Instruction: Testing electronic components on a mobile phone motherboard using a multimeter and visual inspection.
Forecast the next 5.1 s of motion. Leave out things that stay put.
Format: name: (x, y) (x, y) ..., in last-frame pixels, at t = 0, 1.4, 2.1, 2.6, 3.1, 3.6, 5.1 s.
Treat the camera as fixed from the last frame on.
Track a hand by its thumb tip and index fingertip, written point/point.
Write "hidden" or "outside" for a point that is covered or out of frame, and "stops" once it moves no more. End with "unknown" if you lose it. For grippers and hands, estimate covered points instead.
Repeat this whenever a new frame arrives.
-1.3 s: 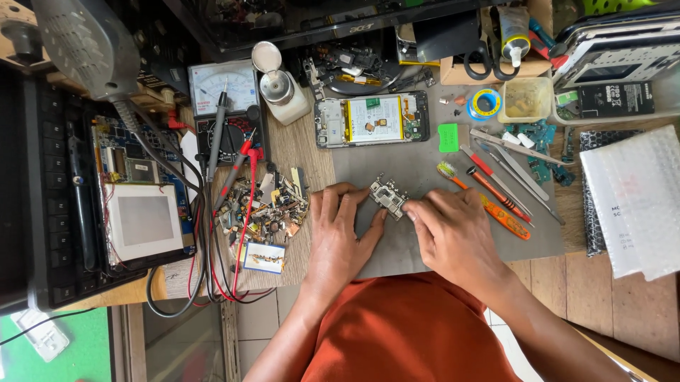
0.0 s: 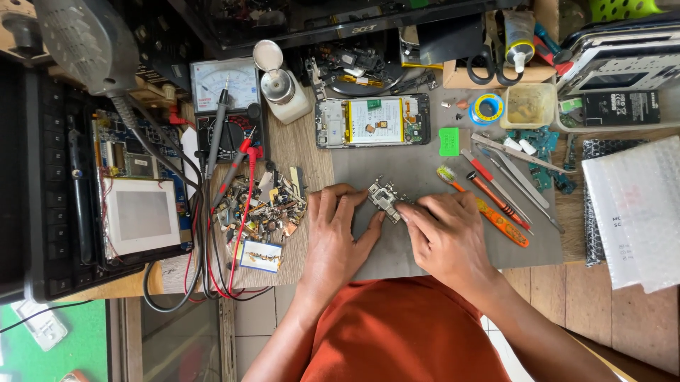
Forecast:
left hand: (382, 214)/(367, 196) (372, 218)/(365, 196) stops
right hand: (413, 210)/(398, 211) (394, 209)/(383, 212) (398, 204)/(390, 209) (397, 210)/(389, 213) (399, 213)/(389, 217) (408, 221)/(396, 225) (409, 215)/(391, 216)

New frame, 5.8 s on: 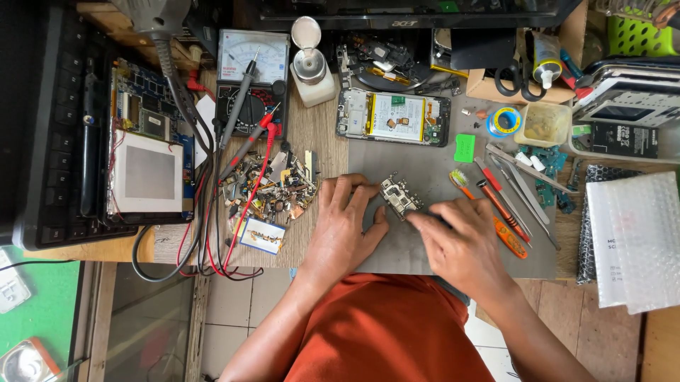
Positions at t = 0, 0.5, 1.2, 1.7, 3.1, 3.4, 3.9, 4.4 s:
dark blue cloth: (436, 218) (443, 215) (421, 192) (466, 231) (554, 199) stops
left hand: (377, 212)/(378, 191) (378, 213)/(378, 191) (378, 211)/(377, 191) (398, 220)/(376, 180) (405, 223)/(387, 184) stops
right hand: (422, 219)/(410, 219) (434, 216)/(417, 215) (414, 192)/(404, 195) (449, 212)/(436, 209) (497, 244)/(479, 230) (493, 243)/(483, 234) (482, 234)/(477, 230) (487, 235)/(481, 231)

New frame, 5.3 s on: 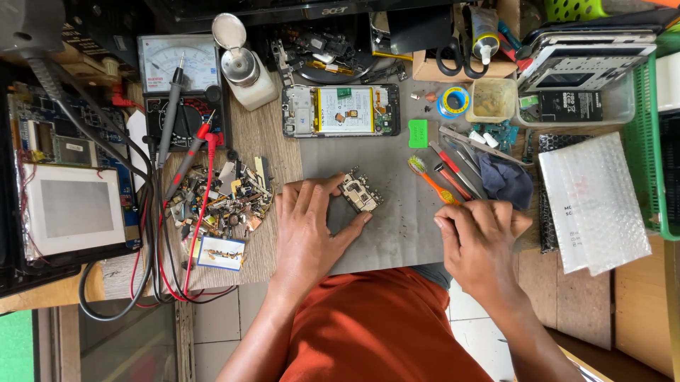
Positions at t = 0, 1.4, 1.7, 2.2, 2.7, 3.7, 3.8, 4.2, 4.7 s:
phone motherboard: (360, 192) (360, 193) (361, 193) (360, 194) (359, 194) (352, 198) (353, 197) (322, 215) (304, 219)
left hand: (366, 218)/(342, 179) (367, 219)/(342, 180) (367, 219)/(343, 180) (367, 222)/(342, 181) (364, 221)/(342, 180) (354, 220)/(334, 184) (349, 222)/(335, 184) (244, 219)/(255, 227) (241, 226)/(226, 222)
right hand: (441, 216)/(439, 213) (435, 207)/(436, 207) (434, 207)/(434, 207) (459, 209)/(459, 207) (434, 208)/(434, 213) (363, 236)/(368, 238) (349, 243)/(351, 245) (245, 241)/(246, 236) (243, 234)/(241, 230)

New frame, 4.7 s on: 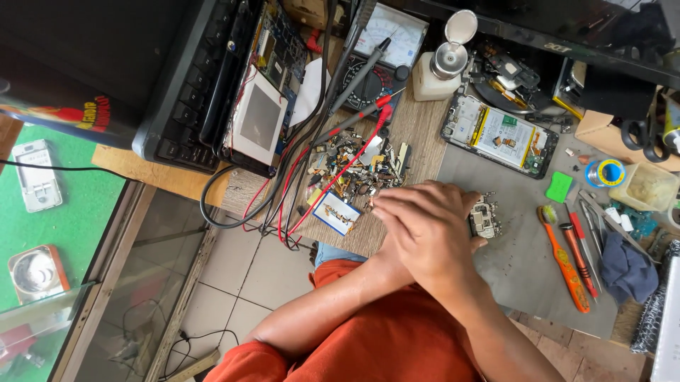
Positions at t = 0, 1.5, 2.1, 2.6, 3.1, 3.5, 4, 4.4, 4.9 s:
phone motherboard: (484, 219) (502, 218) (512, 221) (529, 224) (503, 196) (529, 212) (527, 209) (526, 220) (532, 231)
left hand: (415, 199)/(395, 190) (449, 188)/(430, 209) (452, 205)/(446, 220) (507, 203)/(465, 236) (495, 219)/(490, 179) (546, 211)/(538, 174) (502, 198)/(493, 168) (505, 216)/(503, 204) (511, 228)/(509, 217)
right hand: (380, 206)/(378, 202) (486, 247)/(468, 194) (516, 252)/(510, 190) unknown

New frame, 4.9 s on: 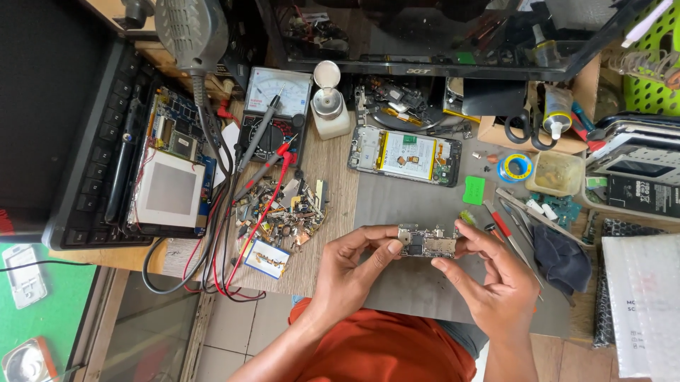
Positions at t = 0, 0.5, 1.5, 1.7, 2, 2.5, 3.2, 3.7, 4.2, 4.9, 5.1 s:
phone motherboard: (427, 243) (432, 246) (426, 256) (426, 257) (429, 257) (425, 256) (420, 252) (416, 251) (416, 250) (420, 252) (414, 245)
left hand: (397, 245)/(402, 234) (400, 250)/(407, 243) (415, 260)/(398, 255) (406, 258)/(403, 249) (408, 270)/(407, 230) (411, 276)/(405, 226) (406, 270)/(401, 225) (405, 270)/(397, 226) (405, 269)/(396, 224) (406, 271)/(399, 225) (402, 268)/(389, 224)
right hand: (436, 263)/(461, 224) (443, 264)/(471, 230) (438, 275)/(469, 243) (433, 281)/(467, 248) (437, 283)/(472, 246) (434, 281)/(469, 244) (431, 273)/(458, 240) (428, 273)/(451, 240) (428, 273)/(452, 239) (433, 273)/(459, 240) (446, 268)/(472, 232)

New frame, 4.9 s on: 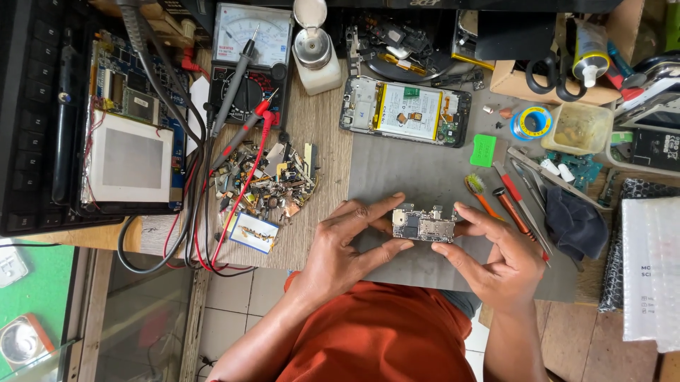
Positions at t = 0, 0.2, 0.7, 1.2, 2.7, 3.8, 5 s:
phone motherboard: (423, 224) (417, 218) (362, 185) (408, 209) (427, 214) (423, 206) (427, 209)
gray multimeter probe: (234, 85) (234, 85) (234, 85) (234, 85) (236, 64) (16, 145) (415, 202)
red multimeter probe: (244, 128) (244, 128) (244, 128) (244, 128) (262, 104) (48, 200) (433, 236)
left hand: (408, 247)/(400, 196) (404, 243)/(389, 195) (363, 216)/(332, 176) (397, 234)/(379, 189) (232, 136)/(236, 101) (76, 204)/(50, 208) (430, 275)/(430, 249)
right hand: (436, 246)/(467, 210) (450, 239)/(482, 200) (544, 231)/(549, 207) (490, 229)/(488, 217) (423, 227)/(441, 200) (431, 219)/(437, 196) (436, 249)/(435, 236)

